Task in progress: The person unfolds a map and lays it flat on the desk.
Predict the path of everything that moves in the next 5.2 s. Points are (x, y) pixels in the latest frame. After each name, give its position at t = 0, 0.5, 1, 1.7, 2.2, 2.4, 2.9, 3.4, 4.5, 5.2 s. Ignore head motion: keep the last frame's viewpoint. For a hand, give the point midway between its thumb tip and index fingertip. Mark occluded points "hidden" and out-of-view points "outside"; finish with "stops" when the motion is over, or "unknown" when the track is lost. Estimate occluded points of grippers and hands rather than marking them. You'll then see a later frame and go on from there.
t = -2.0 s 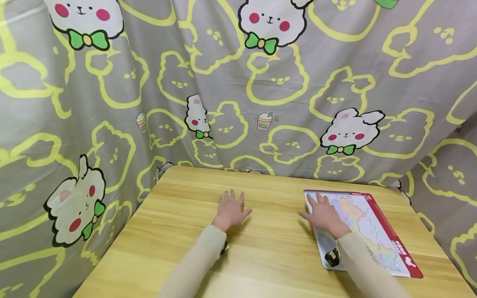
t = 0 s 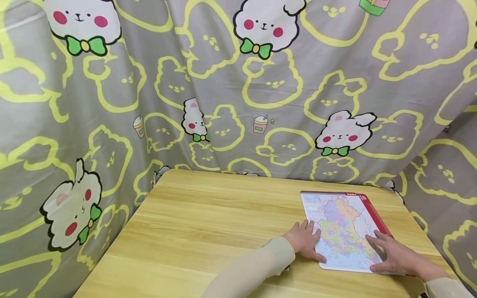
folding map with red border: (351, 230) (348, 230) (332, 228) (312, 225) (295, 223) (289, 222) (279, 220) (274, 218) (270, 217) (269, 216)
left hand: (326, 248) (323, 249) (308, 246) (287, 244) (272, 243) (266, 243) (253, 240) (246, 237) unknown
right hand: (371, 255) (370, 258) (356, 259) (334, 255) (316, 251) (311, 251) (298, 249) (292, 248) (294, 244) (300, 238)

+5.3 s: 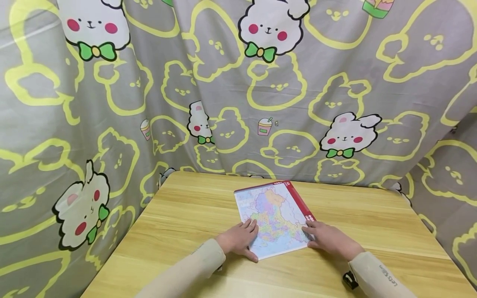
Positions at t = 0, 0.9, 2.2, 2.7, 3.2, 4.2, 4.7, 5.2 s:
left hand: (259, 246) (268, 250) (256, 219) (250, 210) (250, 212) unknown
right hand: (306, 239) (314, 231) (302, 245) (285, 257) (276, 261) unknown

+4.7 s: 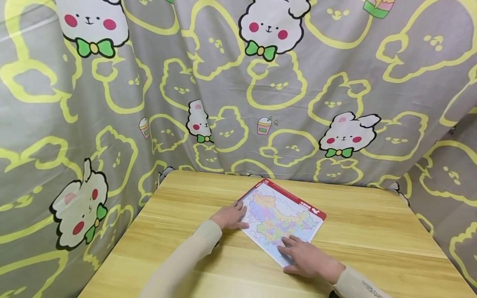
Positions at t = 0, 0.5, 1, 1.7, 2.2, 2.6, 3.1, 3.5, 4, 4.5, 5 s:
left hand: (248, 219) (248, 223) (248, 227) (249, 232) (251, 235) (253, 237) (255, 239) (257, 243) (260, 245) (262, 248) (267, 251)
right hand: (281, 262) (285, 261) (290, 260) (295, 256) (299, 251) (300, 246) (301, 241) (303, 238) (304, 234) stops

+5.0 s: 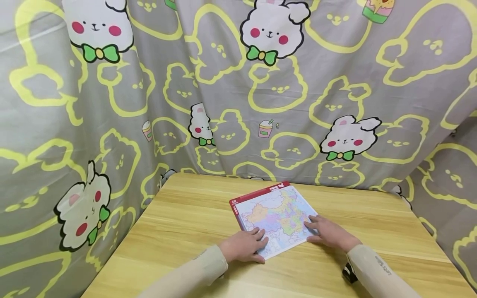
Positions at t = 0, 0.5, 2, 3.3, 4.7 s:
right hand: (307, 233) (308, 231) (295, 243) (275, 262) (281, 262)

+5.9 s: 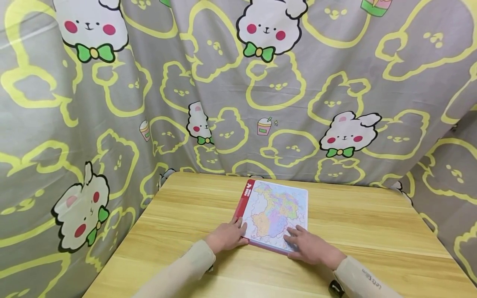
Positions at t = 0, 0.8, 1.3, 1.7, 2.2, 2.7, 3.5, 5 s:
right hand: (287, 249) (289, 238) (289, 235) (289, 235) (289, 236) (280, 231) (256, 233) (255, 232)

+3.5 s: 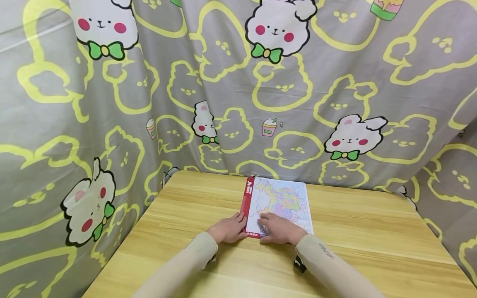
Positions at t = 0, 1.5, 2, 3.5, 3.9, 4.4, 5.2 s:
folding map with red border: (277, 208) (278, 208) (277, 209) (285, 206) stops
right hand: (259, 233) (258, 232) (260, 228) (276, 220) (283, 219) (295, 216) (309, 214)

